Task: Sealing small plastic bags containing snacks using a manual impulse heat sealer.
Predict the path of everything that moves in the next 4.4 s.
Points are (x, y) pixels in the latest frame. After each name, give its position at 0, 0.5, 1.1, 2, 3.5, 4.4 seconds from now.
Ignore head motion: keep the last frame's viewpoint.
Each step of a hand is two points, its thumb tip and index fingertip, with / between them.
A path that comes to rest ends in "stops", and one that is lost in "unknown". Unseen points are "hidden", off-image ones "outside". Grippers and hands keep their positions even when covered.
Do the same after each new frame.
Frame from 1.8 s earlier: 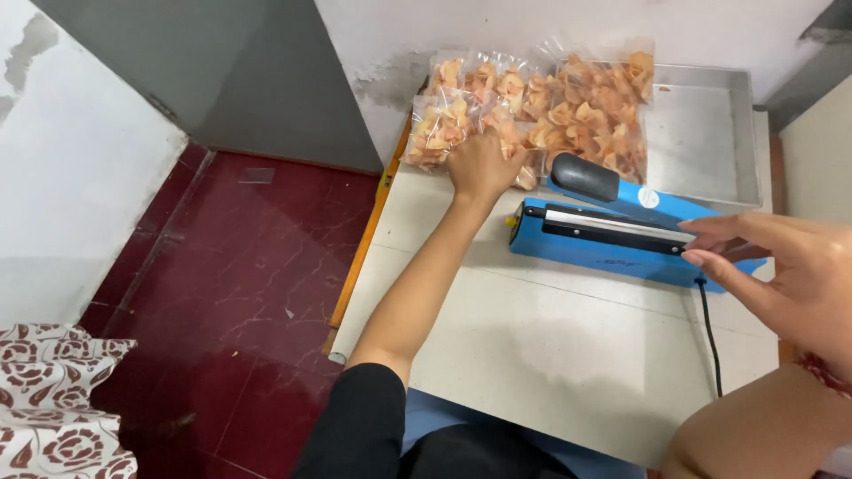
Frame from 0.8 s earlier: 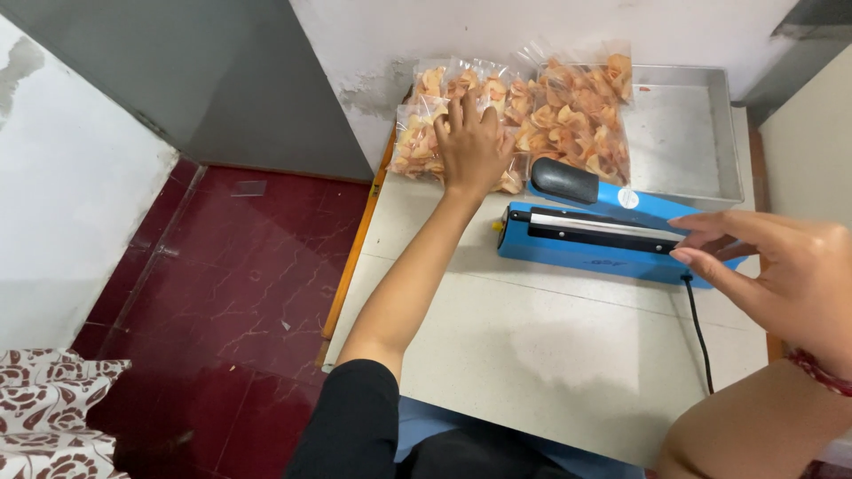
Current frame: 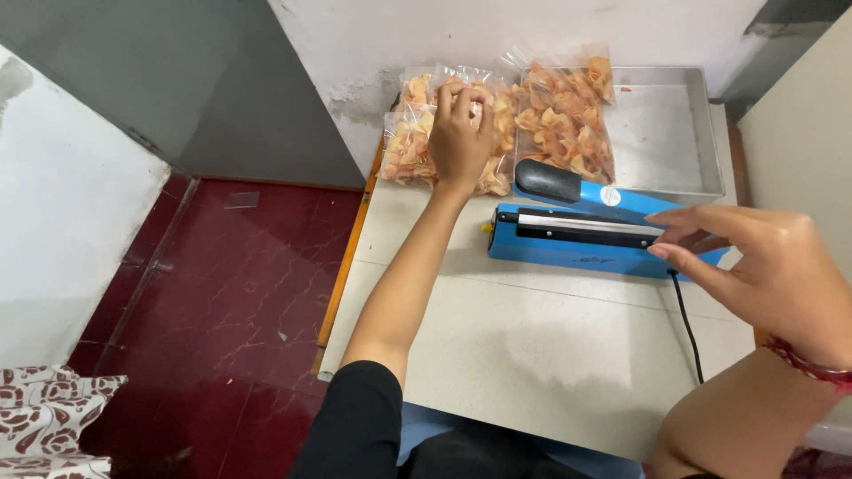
small clear bag of round chips: (477, 117) (501, 134) (553, 218) (576, 225) (584, 210) (594, 213)
left hand: (485, 100)/(484, 104) (485, 113)/(482, 106) (561, 171)/(553, 163) (597, 201)/(592, 201) (610, 220)/(600, 197) (611, 217)/(594, 193)
right hand: (657, 255)/(657, 227) (634, 198)/(621, 191) (597, 211)/(591, 196) (614, 199)/(612, 207) (633, 209)/(649, 183) (642, 199)/(647, 202)

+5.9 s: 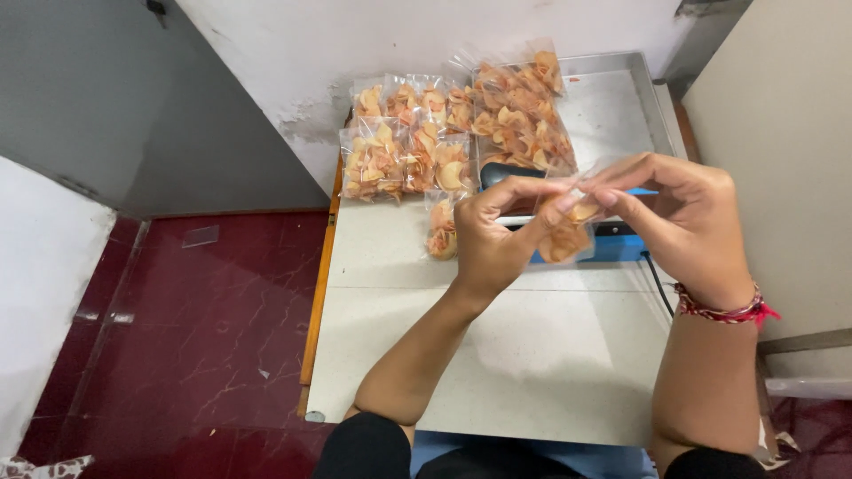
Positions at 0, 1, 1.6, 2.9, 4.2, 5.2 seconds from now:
small clear bag of round chips: (567, 226) (564, 239) (571, 238) (578, 255) (565, 264) (565, 266)
blue impulse heat sealer: (599, 232) (599, 232) (599, 232) (599, 232) (581, 222) (577, 223)
left hand: (570, 199)/(566, 192) (544, 184)/(552, 194) (539, 185)/(562, 183) (586, 245)/(573, 239) (567, 245)/(549, 248) (573, 255)/(551, 250)
right hand: (594, 191)/(594, 201) (593, 198)/(595, 210) (604, 197)/(608, 211) (612, 207)/(609, 211) (595, 170)/(584, 173) (591, 180)/(592, 204)

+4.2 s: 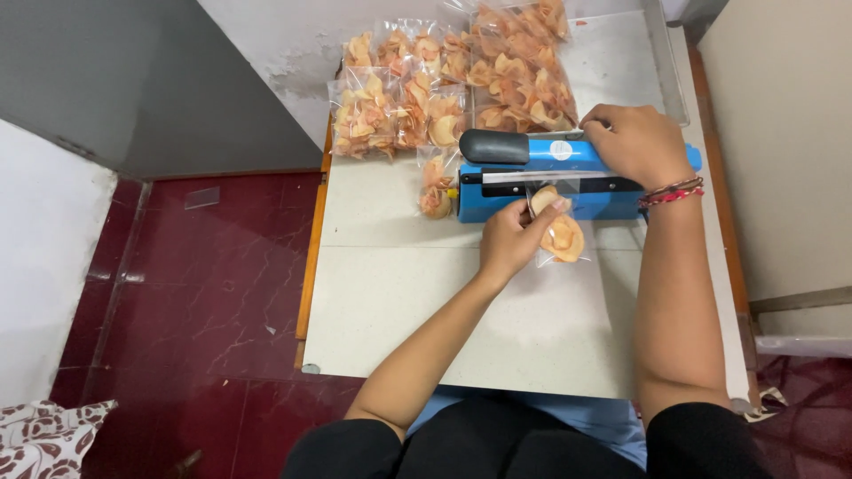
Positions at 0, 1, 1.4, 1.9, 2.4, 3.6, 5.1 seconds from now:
left hand: (561, 205)/(545, 209) (566, 215)/(545, 211) (565, 215)/(547, 212) (486, 204)/(467, 181) (506, 209)/(482, 166) stops
right hand: (594, 125)/(584, 128) (590, 136)/(591, 162) (589, 134)/(596, 167) (592, 134)/(601, 168) (592, 135)/(600, 171) (589, 138)/(592, 163) (586, 138)/(592, 164)

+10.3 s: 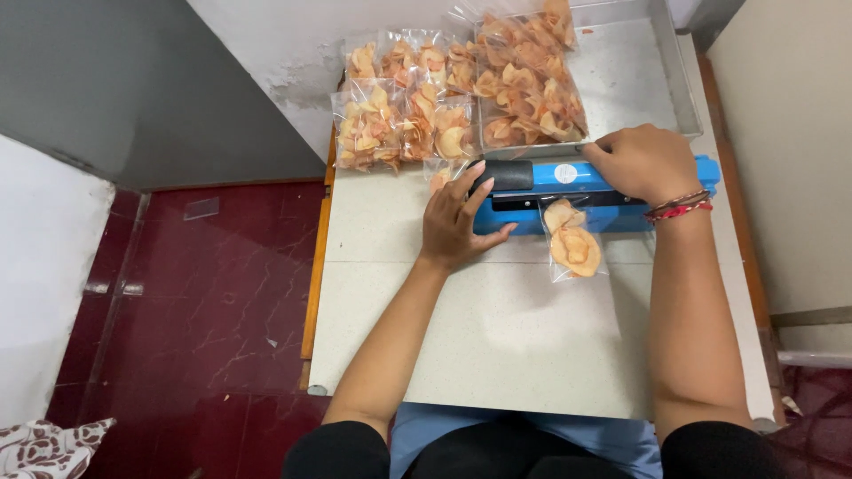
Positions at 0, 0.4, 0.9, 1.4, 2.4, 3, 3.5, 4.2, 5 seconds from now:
small clear bag of orange chips: (441, 178) (441, 178) (441, 178) (441, 178) (441, 178) (441, 178) (441, 178) (441, 202) (430, 107)
left hand: (514, 218)/(494, 180) (516, 219)/(492, 183) (540, 251)/(518, 261) (571, 242)/(565, 226) (570, 259)/(562, 246) (575, 236)/(558, 242) (574, 234)/(559, 238) (447, 195)/(419, 183) (444, 122)/(411, 104)
right hand: (592, 151)/(599, 162) (595, 144)/(621, 182) (589, 143)/(611, 182) (588, 141)/(625, 176) (617, 120)/(619, 122) (595, 134)/(594, 157) (587, 142)/(616, 184) (592, 150)/(614, 188) (592, 155)/(600, 165)

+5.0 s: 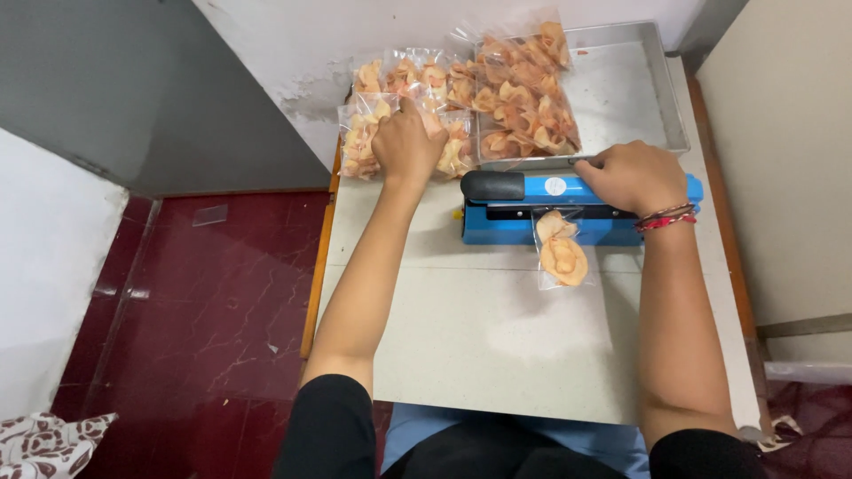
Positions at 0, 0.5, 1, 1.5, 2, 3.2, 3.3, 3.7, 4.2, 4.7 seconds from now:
small clear bag of round chips: (560, 249) (560, 249) (560, 249) (559, 249) (558, 251) (558, 264) (554, 262) (552, 266) (550, 268) (544, 263)
small clear bag of orange chips: (430, 120) (448, 116) (445, 124) stops
left hand: (444, 135)/(413, 117) (459, 121)/(434, 113) (444, 179)/(447, 204) (569, 255)/(562, 261) (570, 261)/(564, 247) (570, 289)/(564, 261) (566, 285)/(559, 254) (567, 286)/(551, 265) (564, 285)/(549, 241) (560, 282)/(550, 257)
right hand: (582, 168)/(590, 178) (581, 167)/(590, 179) (584, 167)/(592, 178) (582, 171)/(590, 179) (582, 170)/(591, 180) (582, 238)/(575, 237) (579, 233)/(570, 227) (558, 248)/(552, 238) (557, 238)/(550, 248) (563, 235)/(556, 243)

